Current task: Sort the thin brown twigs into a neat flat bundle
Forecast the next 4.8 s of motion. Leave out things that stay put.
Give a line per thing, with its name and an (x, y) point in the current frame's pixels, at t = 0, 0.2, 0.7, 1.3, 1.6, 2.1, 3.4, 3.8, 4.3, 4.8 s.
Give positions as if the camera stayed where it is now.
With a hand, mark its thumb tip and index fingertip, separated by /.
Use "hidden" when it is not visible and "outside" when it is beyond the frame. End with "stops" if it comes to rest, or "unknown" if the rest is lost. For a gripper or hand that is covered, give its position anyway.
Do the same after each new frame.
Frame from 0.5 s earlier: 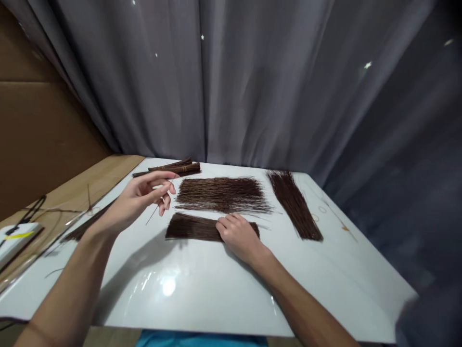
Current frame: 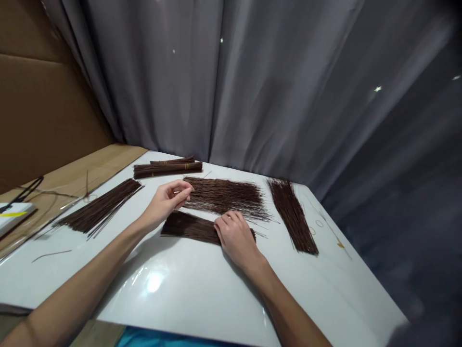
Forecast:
thin brown twig: (189, 189) (193, 200) (197, 210) (208, 256) (209, 259) (205, 265) (207, 265) (205, 269) stops
left hand: (193, 190)/(193, 190) (195, 200)/(193, 204) (199, 207)/(195, 214) (199, 222)/(202, 227) (198, 224)/(206, 228) (199, 224)/(203, 227) (200, 222)/(202, 227) (200, 224)/(202, 231) (200, 226)/(201, 232) (200, 229)/(201, 232)
right hand: (220, 223)/(218, 228) (231, 210)/(228, 213) (209, 224)/(206, 218) (201, 233)/(199, 228) (200, 234)/(200, 231) (199, 234)/(200, 232) stops

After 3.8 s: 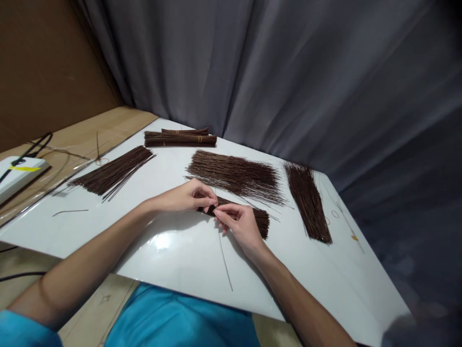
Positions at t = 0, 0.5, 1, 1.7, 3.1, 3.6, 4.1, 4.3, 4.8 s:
thin brown twig: (222, 246) (219, 250) (222, 249) (224, 247) (218, 200) (224, 219) (222, 203) (223, 204) (223, 200)
right hand: (214, 211)/(213, 211) (213, 214)/(213, 214) (215, 212)/(214, 212) (216, 211)/(215, 210) (227, 209)/(222, 211) (224, 214)/(225, 226) (228, 208)/(228, 215) (231, 210)/(227, 218) (231, 209)/(224, 217)

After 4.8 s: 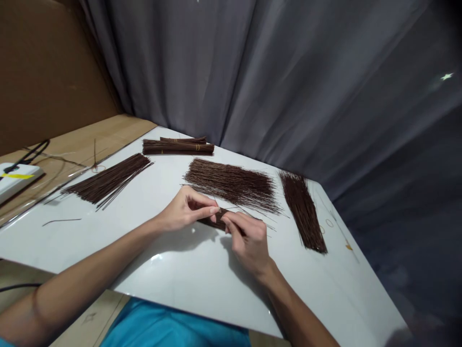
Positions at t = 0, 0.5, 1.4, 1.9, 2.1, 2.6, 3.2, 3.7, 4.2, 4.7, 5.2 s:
thin brown twig: (220, 209) (220, 217) (224, 207) (227, 208) (229, 208) (231, 211) (227, 219) (225, 218) (226, 220) (228, 218) (232, 217)
left hand: (220, 211)/(218, 220) (222, 232)/(219, 241) (223, 207)/(224, 201) (216, 211)/(228, 205) (218, 209)/(228, 207) (222, 215)/(230, 217) (226, 218)/(223, 227) (225, 217)/(224, 224) stops
right hand: (227, 219)/(220, 227) (227, 220)/(229, 233) (229, 214)/(226, 217) (233, 212)/(233, 216) (234, 212)/(235, 217) (238, 215)/(238, 221) (231, 217)/(235, 224) (231, 217)/(235, 223) (230, 218)/(238, 223) (234, 215)/(240, 218) (244, 208)/(243, 216)

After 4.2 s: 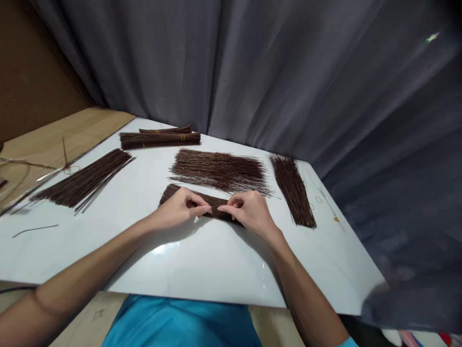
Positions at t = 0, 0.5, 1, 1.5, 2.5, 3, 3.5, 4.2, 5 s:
thin brown twig: (215, 208) (217, 207) (221, 205) (221, 202) (214, 189) hidden hidden hidden hidden
left hand: (212, 208)/(213, 215) (211, 207)/(212, 215) (211, 209)/(211, 216) (209, 207)/(209, 216) (197, 189)/(198, 190) (134, 156)/(133, 157) (121, 165)/(107, 168) (124, 165)/(109, 169) (135, 164)/(135, 161)
right hand: (219, 207)/(228, 210) (222, 203)/(230, 205) (232, 195)/(233, 203) (232, 196)/(235, 206) (232, 191)/(226, 195) (222, 180)/(222, 183) (233, 193)/(233, 198) (214, 209)/(216, 213) (214, 208)/(215, 212)

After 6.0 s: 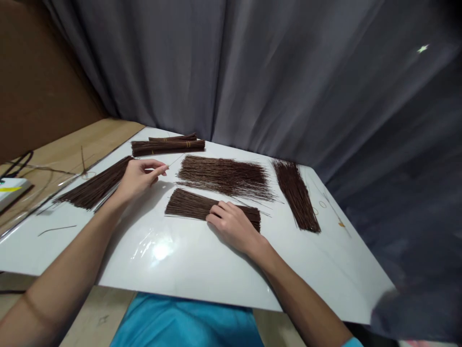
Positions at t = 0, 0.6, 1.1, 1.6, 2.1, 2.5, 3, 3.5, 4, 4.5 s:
thin brown twig: (167, 167) (168, 168) (169, 169) (170, 165) (199, 194) (200, 198) hidden hidden hidden hidden
thin brown twig: hidden hidden (199, 230) (229, 213) (222, 242) (218, 243) (215, 251) (213, 256) stops
left hand: (170, 168)/(167, 173) (170, 170)/(168, 173) (172, 171)/(170, 173) (171, 168)/(168, 173) (200, 195)/(201, 197) (200, 197)/(201, 201) (202, 201)/(202, 208) (202, 205)/(203, 212) stops
right hand: (213, 219)/(212, 223) (211, 221)/(208, 223) (222, 232)/(212, 232) (223, 208)/(224, 215) (206, 211)/(207, 214) (205, 210)/(203, 213) (203, 213)/(202, 212) stops

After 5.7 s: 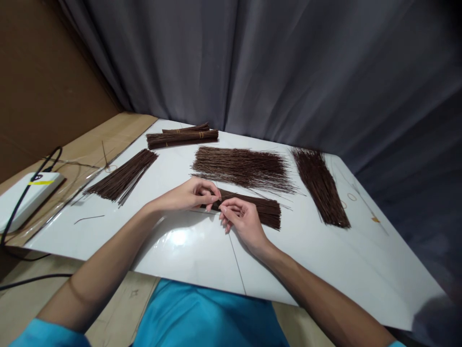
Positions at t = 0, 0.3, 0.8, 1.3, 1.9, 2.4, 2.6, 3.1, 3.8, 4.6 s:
thin brown twig: (234, 250) (235, 244) (236, 244) (237, 240) (226, 207) (224, 203) (232, 206) (226, 199) (228, 195) (232, 191)
left hand: (221, 198)/(222, 202) (221, 194)/(221, 198) (218, 194)/(220, 197) (218, 194)/(220, 198) (224, 215)/(224, 221) (222, 198)/(224, 207) (225, 214)/(229, 224) (222, 199)/(226, 205) (227, 190)/(227, 197) (226, 193)/(229, 197)
right hand: (220, 206)/(220, 208) (220, 208)/(221, 209) (220, 208)/(221, 211) (221, 210)/(221, 213) (232, 195)/(227, 203) (236, 208)/(232, 215) (247, 197)/(243, 207) (237, 205)/(235, 214) (240, 203)/(233, 204) (242, 195)/(242, 201)

